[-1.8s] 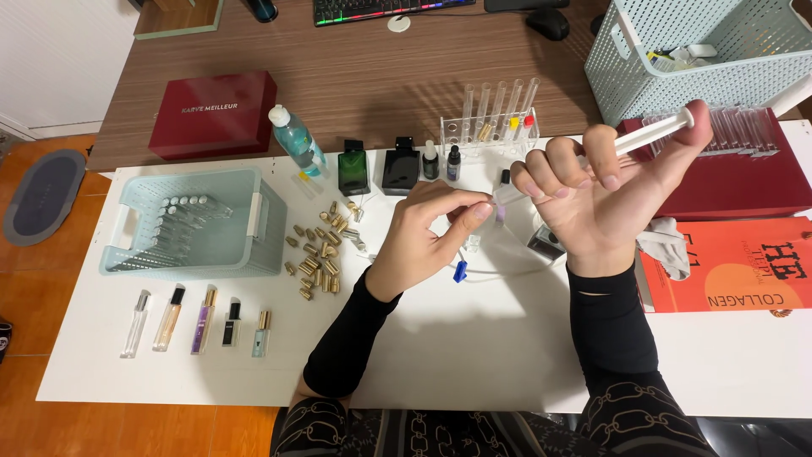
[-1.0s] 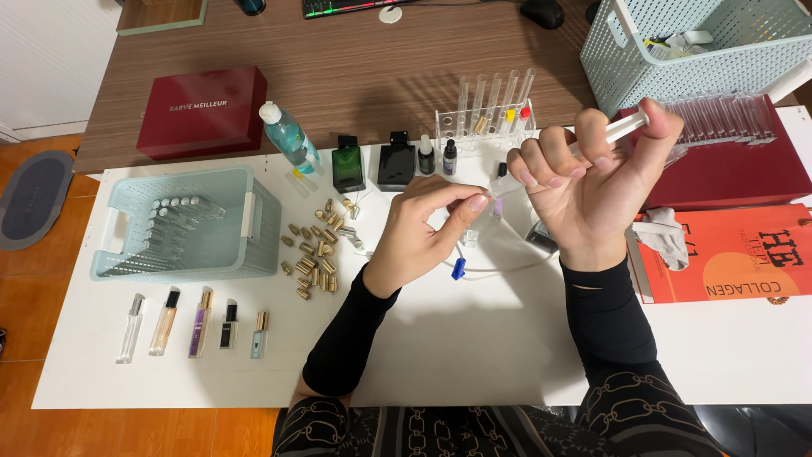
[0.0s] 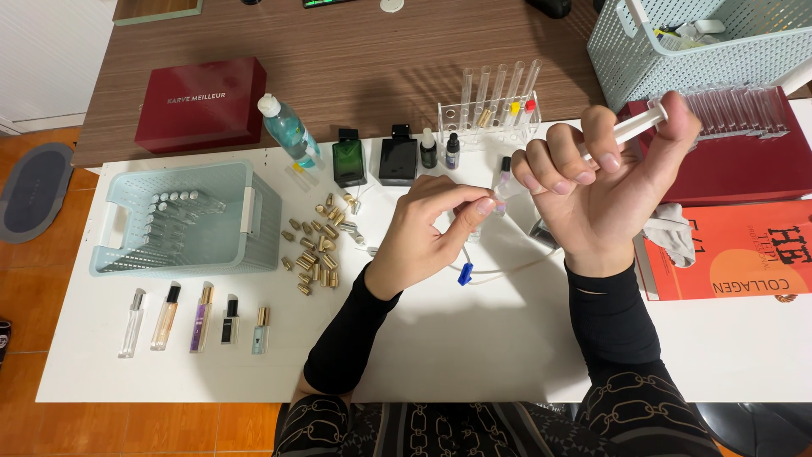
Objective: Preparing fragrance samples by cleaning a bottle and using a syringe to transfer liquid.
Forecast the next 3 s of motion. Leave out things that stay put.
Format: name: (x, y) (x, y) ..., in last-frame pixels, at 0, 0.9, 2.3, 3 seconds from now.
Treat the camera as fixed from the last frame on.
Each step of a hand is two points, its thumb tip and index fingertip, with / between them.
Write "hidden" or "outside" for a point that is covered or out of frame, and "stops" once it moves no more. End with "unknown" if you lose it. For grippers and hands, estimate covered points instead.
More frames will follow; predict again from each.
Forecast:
clear plastic syringe: (584, 154) (607, 172) (473, 224) (482, 217)
clear tubing with blue clamp: (466, 273) (446, 267) (419, 202) (427, 206)
left hand: (490, 207)/(493, 199) (429, 184)/(443, 190) (407, 192)/(408, 175) (423, 203)/(425, 195)
right hand: (686, 103)/(615, 176) (718, 175)/(601, 198) (472, 229)/(442, 211) (440, 222)/(445, 212)

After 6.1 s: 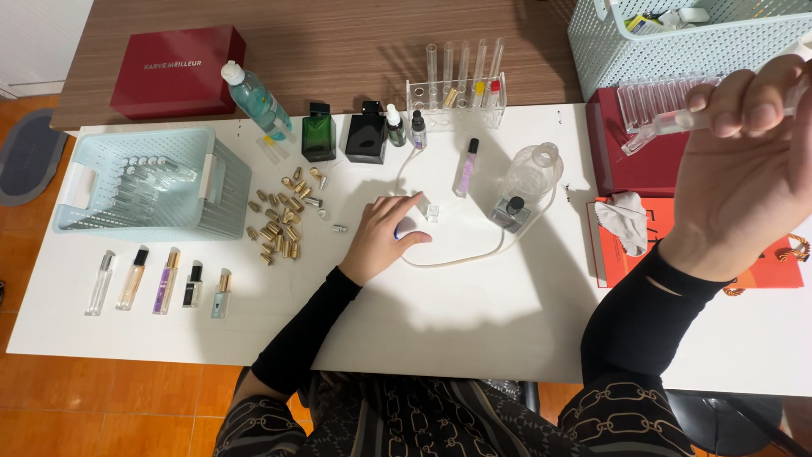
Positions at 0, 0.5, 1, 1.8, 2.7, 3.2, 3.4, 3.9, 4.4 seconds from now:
clear plastic syringe: hidden hidden (722, 106) (684, 103) (647, 115) (655, 114) (686, 119) (557, 165) (525, 171)
small clear square glass vial: (433, 212) (430, 210) (417, 177) (395, 183) (406, 188) (417, 191) (431, 198) (453, 213) (456, 218)
left hand: (429, 238)/(420, 197) (436, 221)/(428, 206) (426, 194)/(410, 173) (404, 198)/(386, 177) (412, 204)/(397, 182) (425, 211)/(410, 186) (434, 220)/(422, 194) (452, 235)/(444, 207) (456, 241)/(447, 211)

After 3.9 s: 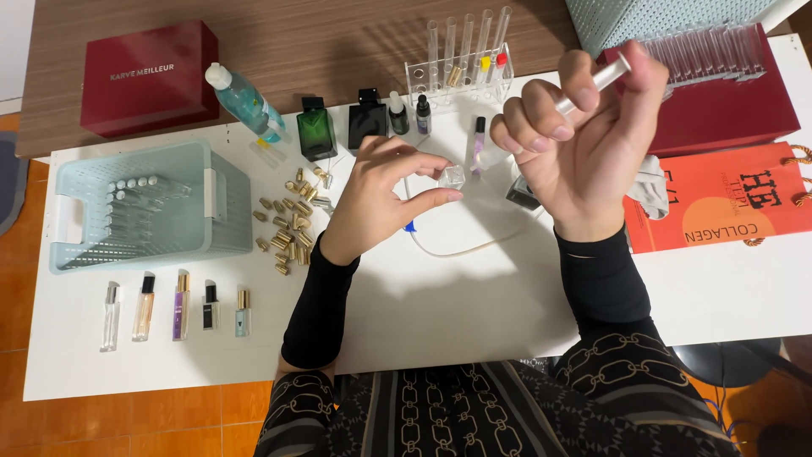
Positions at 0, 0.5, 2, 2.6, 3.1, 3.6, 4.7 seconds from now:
clear plastic syringe: (558, 109) (526, 120) (467, 137) (548, 94) (539, 96) (538, 98) (500, 124)
clear tubing with blue clamp: (410, 227) (410, 227) (410, 227) (410, 227) (410, 227) (394, 235) hidden
small clear square glass vial: (453, 176) (461, 181) (437, 177) (434, 188) (431, 196) stops
left hand: (456, 199)/(444, 171) (461, 206)/(447, 176) (445, 190)/(430, 167) (441, 192)/(435, 177) (419, 201)/(418, 179) (405, 194)/(404, 154) (390, 142)/(396, 130)
right hand: (639, 53)/(593, 116) (589, 57)/(558, 129) (480, 140)/(473, 86) (558, 91)/(585, 31) (547, 91)/(571, 31) (546, 96)/(568, 37) (495, 141)/(488, 106)

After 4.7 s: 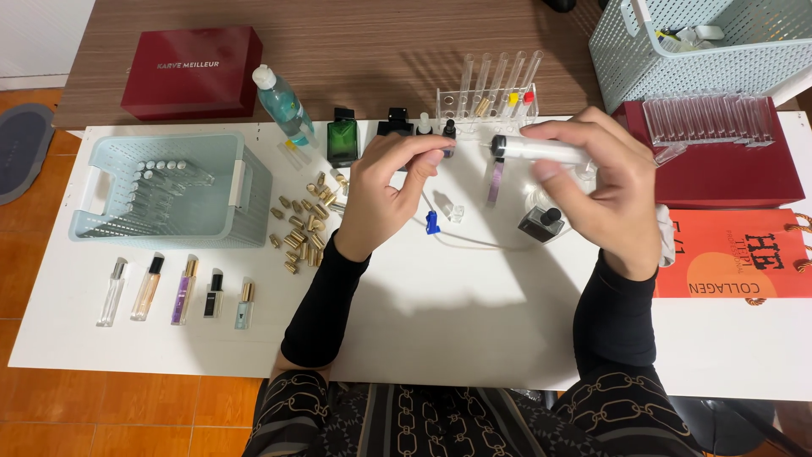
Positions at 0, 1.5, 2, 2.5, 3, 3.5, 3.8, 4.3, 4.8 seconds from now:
clear plastic syringe: (543, 151) (490, 182) (607, 154) (650, 157) (629, 153) (437, 171) (424, 169) (425, 181) (437, 207)
clear tubing with blue clamp: (433, 222) (429, 185) (448, 161) (459, 182) (428, 166) (364, 201) (350, 174) (344, 175) (340, 181)
left hand: (438, 153)/(445, 143) (413, 154)/(430, 162) (436, 164)/(441, 166) (460, 189)/(459, 197) (441, 177)/(437, 137) (400, 153)/(445, 165) (388, 154)/(436, 159) (381, 152)/(426, 172) (383, 149)/(430, 174)
right hand: (535, 166)/(535, 134) (473, 193)/(479, 170) (581, 154)/(597, 137) (633, 153)/(648, 131) (614, 148)/(628, 126) (470, 194)/(493, 163) (451, 211)/(463, 206) (442, 227)/(457, 224) (461, 262)/(472, 260)

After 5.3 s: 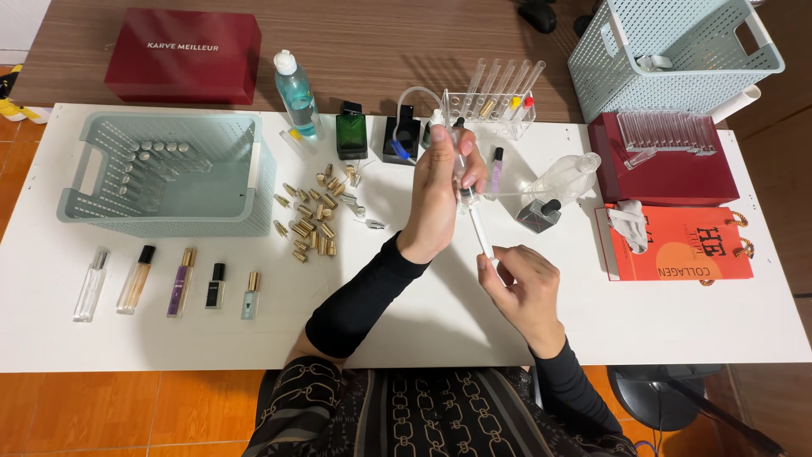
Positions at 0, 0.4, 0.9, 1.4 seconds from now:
clear plastic syringe: (467, 193) (491, 188) (538, 189) (649, 167)
clear tubing with blue clamp: (401, 150) (407, 159) (458, 167) (512, 176)
left hand: (437, 130)/(471, 158) (456, 128)/(496, 144) (479, 166)/(504, 168) (496, 191)/(504, 164)
right hand: (481, 257)/(489, 256) (512, 250)/(524, 256) (545, 211)/(534, 173) (682, 163)/(663, 162)

